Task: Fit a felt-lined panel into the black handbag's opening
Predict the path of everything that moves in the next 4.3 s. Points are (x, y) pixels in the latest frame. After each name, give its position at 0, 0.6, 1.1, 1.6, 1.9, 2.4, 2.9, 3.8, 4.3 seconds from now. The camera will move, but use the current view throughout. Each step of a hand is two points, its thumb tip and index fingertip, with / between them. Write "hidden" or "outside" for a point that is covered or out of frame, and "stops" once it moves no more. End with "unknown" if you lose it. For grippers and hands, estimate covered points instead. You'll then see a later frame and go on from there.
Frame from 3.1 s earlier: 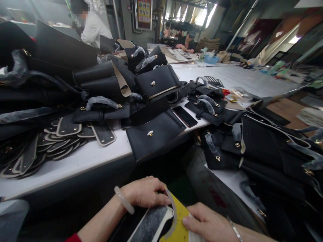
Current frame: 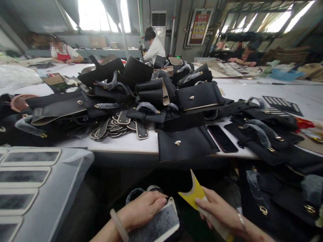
black handbag: (146, 218) (146, 215) (144, 216) (143, 222) (136, 231) (135, 232) outside (111, 240) (109, 241)
grey felt-lined panel with white border: (157, 225) (159, 221) (159, 221) (158, 226) (150, 236) (135, 241) outside outside outside
yellow scraper tool: (197, 197) (179, 195) (180, 197) (180, 202) (180, 211) (186, 203) (150, 210) (99, 235) (103, 230)
left hand: (167, 198)/(171, 212) (163, 197)/(160, 173) (165, 196)/(168, 190) (164, 197)/(167, 201) (166, 201)/(168, 206) (90, 225)/(107, 210) outside/(97, 238) outside outside
right hand: (192, 197)/(188, 196) (167, 183)/(176, 184) (164, 185)/(173, 184) (165, 186)/(175, 189) (166, 191)/(176, 196) (177, 184)/(186, 196) (139, 196)/(150, 200) outside/(95, 225) outside/(96, 224)

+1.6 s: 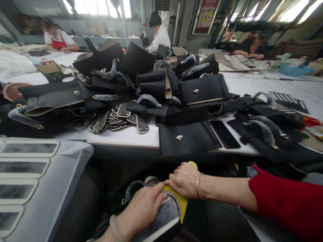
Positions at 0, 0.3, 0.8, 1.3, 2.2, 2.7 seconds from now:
black handbag: (144, 215) (137, 224) (136, 224) (125, 234) (112, 231) (110, 232)
grey felt-lined panel with white border: (159, 219) (151, 229) (135, 233) outside outside outside
yellow scraper tool: (181, 196) (181, 205) (187, 197) (151, 203) (100, 225) (104, 221)
left hand: (165, 192)/(168, 195) (167, 196)/(169, 200) (90, 218)/(107, 202) outside/(98, 228) outside/(78, 237) outside/(81, 240)
right hand: (166, 181)/(175, 184) (167, 186)/(176, 190) (178, 179)/(187, 190) (139, 189)/(151, 193) (75, 237)/(96, 216) (78, 239)/(97, 215)

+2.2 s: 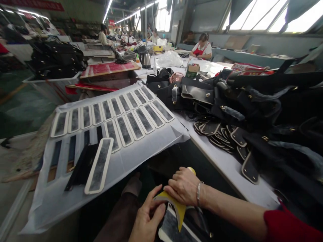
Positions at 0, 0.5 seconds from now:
left hand: (163, 203)/(159, 187) (164, 209)/(167, 196)

